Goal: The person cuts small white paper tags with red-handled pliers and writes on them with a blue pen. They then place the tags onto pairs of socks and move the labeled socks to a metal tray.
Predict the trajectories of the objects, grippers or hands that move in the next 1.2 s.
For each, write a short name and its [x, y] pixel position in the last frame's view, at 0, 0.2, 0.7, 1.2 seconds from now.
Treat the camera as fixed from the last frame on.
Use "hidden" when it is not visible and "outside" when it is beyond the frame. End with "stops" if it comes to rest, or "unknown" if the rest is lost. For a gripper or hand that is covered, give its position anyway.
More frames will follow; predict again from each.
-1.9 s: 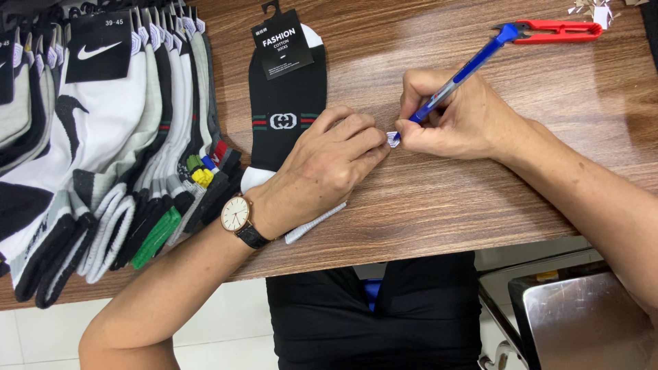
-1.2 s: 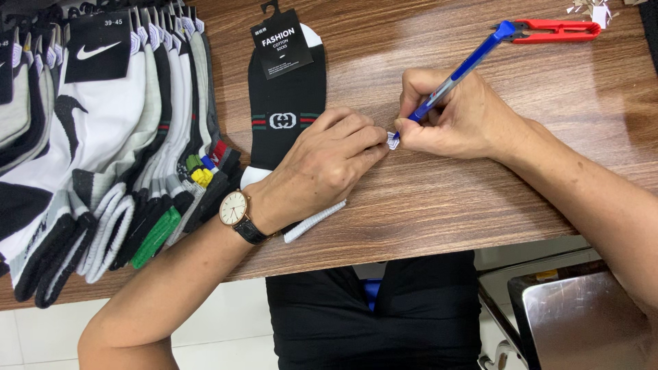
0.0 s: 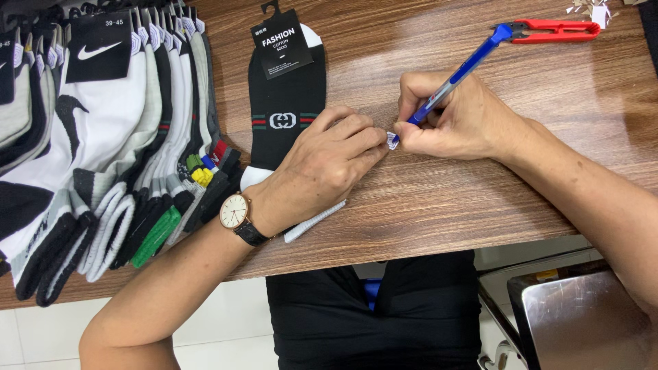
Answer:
blue pen: [452, 82] [451, 83] [462, 73] [453, 82]

